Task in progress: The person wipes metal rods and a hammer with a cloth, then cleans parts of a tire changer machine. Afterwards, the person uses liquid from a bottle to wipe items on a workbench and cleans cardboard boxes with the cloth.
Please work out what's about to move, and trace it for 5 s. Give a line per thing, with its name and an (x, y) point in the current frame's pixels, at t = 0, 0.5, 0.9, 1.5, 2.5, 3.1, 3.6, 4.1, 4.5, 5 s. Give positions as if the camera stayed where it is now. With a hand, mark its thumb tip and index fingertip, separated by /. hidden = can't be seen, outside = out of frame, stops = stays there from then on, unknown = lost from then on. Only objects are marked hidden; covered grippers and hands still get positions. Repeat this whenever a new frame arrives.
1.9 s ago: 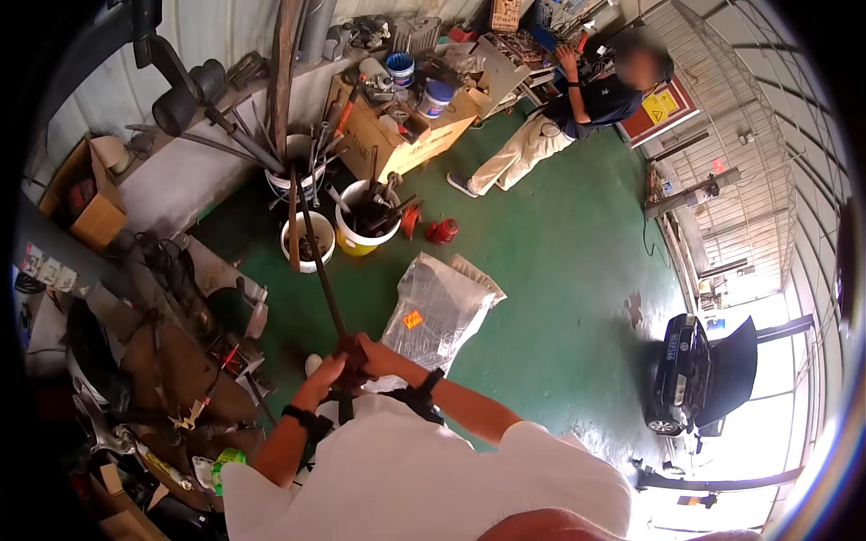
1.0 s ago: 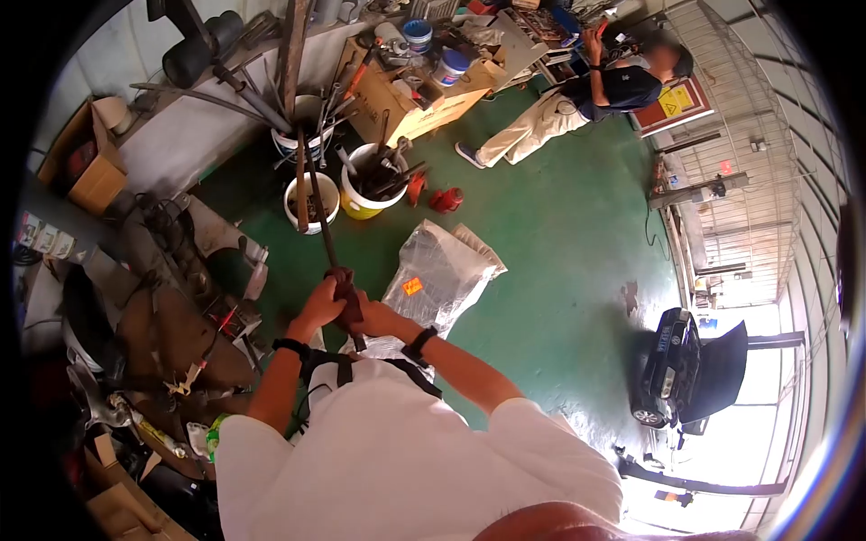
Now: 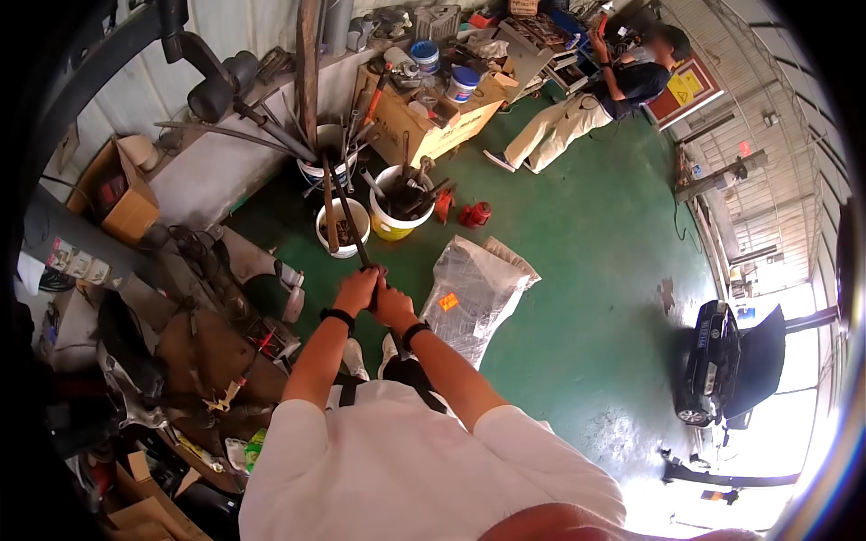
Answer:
maroon cloth: (375, 284) (387, 326) (373, 295) (390, 330) (384, 279) (367, 274) (394, 325) (402, 317) (375, 243) (376, 240)
long dark metal rod: (353, 230) (362, 260) (359, 240) (365, 256) (385, 215) (375, 235) (375, 234) (376, 219) (373, 222) (376, 200)
left hand: (370, 286)/(371, 275) (382, 332)/(384, 312) (373, 299)/(375, 280) (391, 332)/(387, 332) (389, 297)/(373, 297) (417, 335)/(408, 346) (418, 347)/(411, 360) (421, 342)/(419, 359) (422, 338)/(401, 353) (395, 256)/(366, 245)
right hand: (371, 305)/(384, 280) (388, 355)/(395, 326) (375, 318)/(387, 289) (393, 354)/(402, 327) (393, 298)/(385, 270) (383, 280)/(365, 273) (397, 305)/(390, 313) (401, 304)/(393, 308) (378, 273)/(374, 274) (382, 240)/(374, 243)

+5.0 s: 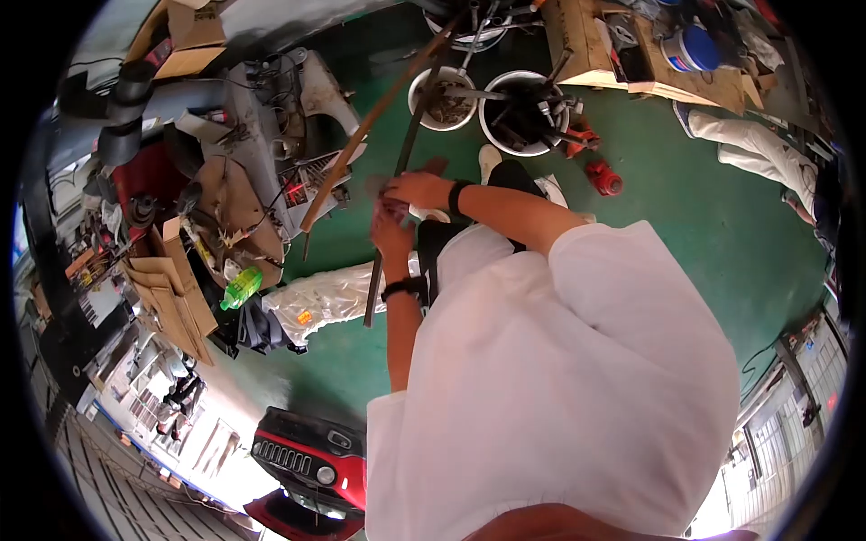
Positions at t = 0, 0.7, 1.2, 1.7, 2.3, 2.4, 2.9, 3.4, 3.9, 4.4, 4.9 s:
maroon cloth: (395, 193) (438, 142) (468, 149) (482, 10) (487, 67) (498, 85) (494, 154) (468, 86) (476, 88) (469, 89) (454, 74)
long dark metal rod: (402, 165) (423, 101) (425, 95) (365, 188) stops
left hand: (408, 219)/(377, 197) (424, 169)/(413, 155) (446, 150)/(437, 127) (523, 213)/(515, 199) (425, 132)/(423, 111) (403, 107)/(399, 91) (487, 174)/(498, 125) (446, 89)/(461, 63) (473, 103)/(479, 84) (462, 103)/(468, 87) (454, 76)/(437, 81)
right hand: (400, 200)/(388, 199) (472, 185)/(473, 172) (475, 157)/(469, 146) (506, 22)/outside (439, 90)/(466, 84) (476, 101)/(499, 100) (491, 174)/(501, 173) (540, 161)/(541, 151) (613, 197)/(615, 194) (589, 179)/(590, 176) (583, 141)/(587, 136)

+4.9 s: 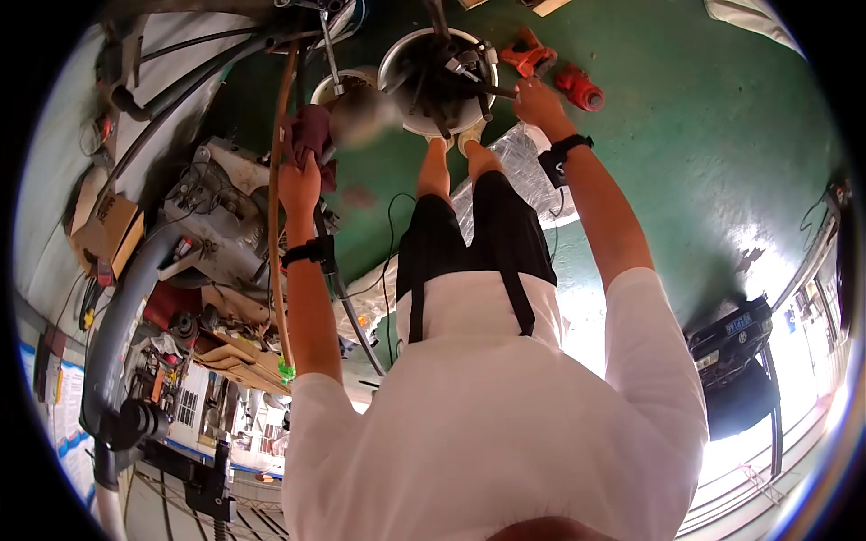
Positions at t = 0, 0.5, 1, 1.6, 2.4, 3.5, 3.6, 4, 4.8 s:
maroon cloth: (310, 139) (302, 139) (293, 139) (294, 142) (415, 191) outside hidden outside outside
metal sledge hammer: (495, 91) (481, 102) (484, 104) (472, 108) (573, 213) (665, 368) (687, 409) (685, 485) (701, 533)
left hand: (308, 150)/(302, 156) (294, 145)/(298, 145) (282, 144)/(289, 140) (291, 149)/(301, 156) (393, 183)/(414, 170) outside unknown
right hand: (517, 100)/(520, 88) (504, 99)/(503, 93) (492, 107)/(503, 97) (499, 134)/(506, 130) (586, 301)/(595, 294) (575, 410)/(586, 400) (595, 416)/(596, 425) (592, 463)/(587, 463) (605, 495)/(597, 496)

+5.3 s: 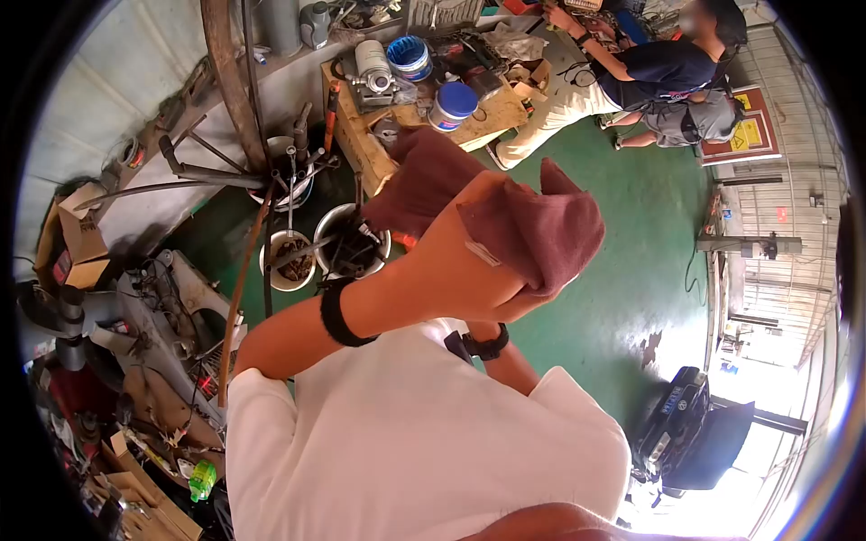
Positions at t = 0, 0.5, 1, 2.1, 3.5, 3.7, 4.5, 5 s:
maroon cloth: (501, 210) (401, 138) (344, 291) (254, 295) (274, 304) (274, 304) (274, 302) (288, 252)
long dark metal rod: (268, 264) (268, 264) (268, 264) (268, 264) (265, 241) (265, 242) (267, 239) (277, 211)
metal sledge hammer: (497, 238) (436, 242) (398, 291) (386, 242) (369, 249) (371, 249) hidden hidden
left hand: (536, 261)/(552, 252) (383, 164)/(385, 173) (334, 263)/(348, 269) (271, 312)/(260, 303) (276, 321)/(268, 302) (274, 321)/(266, 305) (269, 320)/(262, 309) (282, 275)/(274, 269)
right hand: (444, 253)/(457, 262) (438, 276)/(449, 284) (421, 308)/(423, 302) (412, 275)/(420, 276) (383, 257)/(385, 254) (381, 252)/(383, 252) (375, 253)/(377, 252) (375, 248)/(377, 243)

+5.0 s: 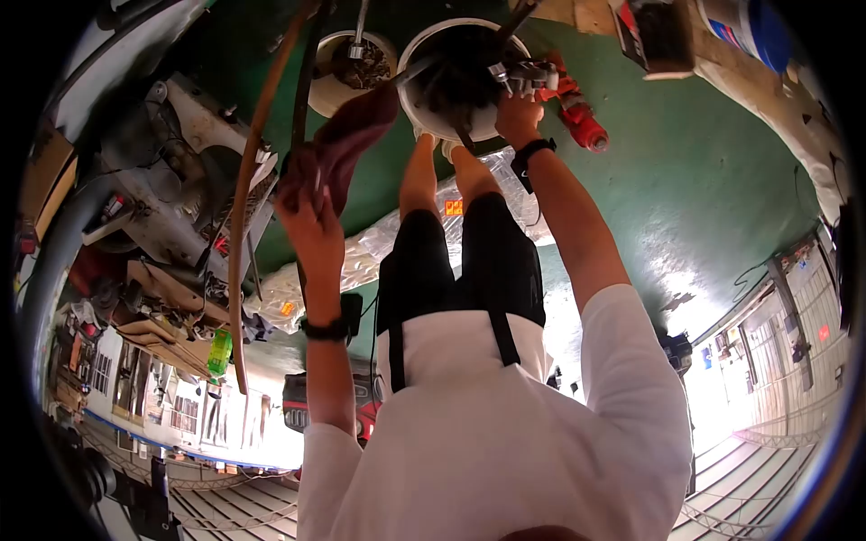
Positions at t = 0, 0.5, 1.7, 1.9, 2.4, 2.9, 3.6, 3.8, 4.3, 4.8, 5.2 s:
maroon cloth: (341, 142) (333, 151) (314, 303) (316, 311) (323, 369) (295, 339) (299, 344) (303, 389) (315, 353) (329, 375) (318, 371)
long dark metal rod: (299, 135) (298, 137) (306, 279) (300, 308) (298, 383) (289, 389) (312, 397) (305, 407) (305, 397) stops
left hand: (324, 200)/(309, 184) (321, 174)/(304, 158) (326, 317)/(299, 308) (327, 326)/(300, 315) (336, 378)/(316, 362) (342, 393)/(327, 373) (349, 390)/(333, 388) (352, 390)/(333, 386) (341, 393)/(332, 391) stops
right hand: (506, 114)/(511, 106) (473, 190)/(472, 167) (455, 265)/(446, 246) (380, 314)/(348, 306) (336, 368)/(319, 361) (311, 354)/(298, 348) (319, 352)/(311, 343) (331, 403)/(328, 387) (325, 352)/(314, 342) (338, 371)/(315, 376) (335, 364)/(311, 370)

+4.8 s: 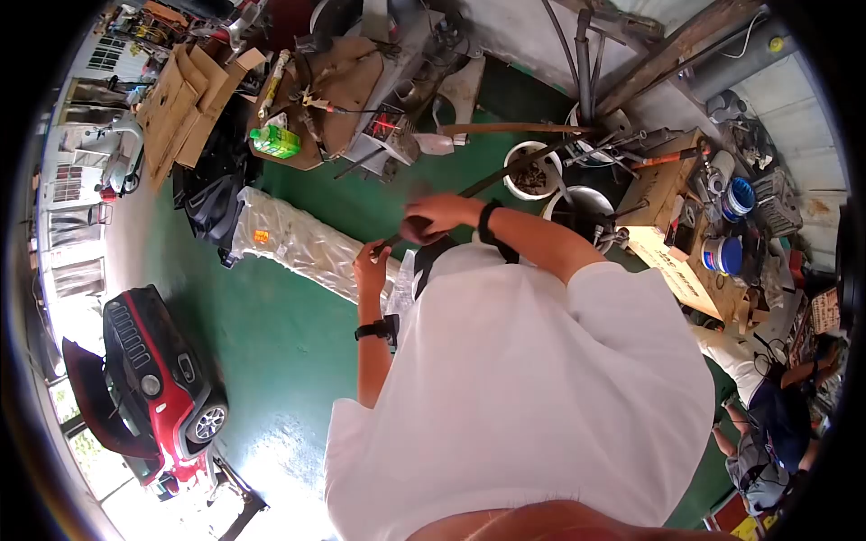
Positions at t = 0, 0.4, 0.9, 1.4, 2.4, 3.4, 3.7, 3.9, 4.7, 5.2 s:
maroon cloth: (418, 227) (426, 213) (470, 182) (477, 124) (461, 126) (478, 128) (495, 133) (496, 132) (422, 173) (449, 165)
long dark metal rod: (476, 188) (481, 183) (456, 184) (462, 172) (452, 173) (443, 174) (442, 172) (442, 173) (405, 192) (430, 182)
left hand: (389, 248)/(381, 242) (388, 247)/(380, 241) (378, 230)/(370, 226) (372, 219)/(363, 213) (368, 216)/(359, 210) (371, 218)/(363, 210) (369, 219)/(363, 210) (370, 221)/(363, 209) (380, 226)/(365, 180) (390, 213)/(391, 169)
right hand: (431, 233)/(408, 216) (447, 223)/(427, 205) (481, 184)/(475, 167) (485, 127)/(484, 108) (470, 136)/(468, 116) (477, 134)/(483, 115) (493, 145)/(508, 118) (494, 155)/(509, 121) (442, 183)/(425, 171) (449, 182)/(445, 163)

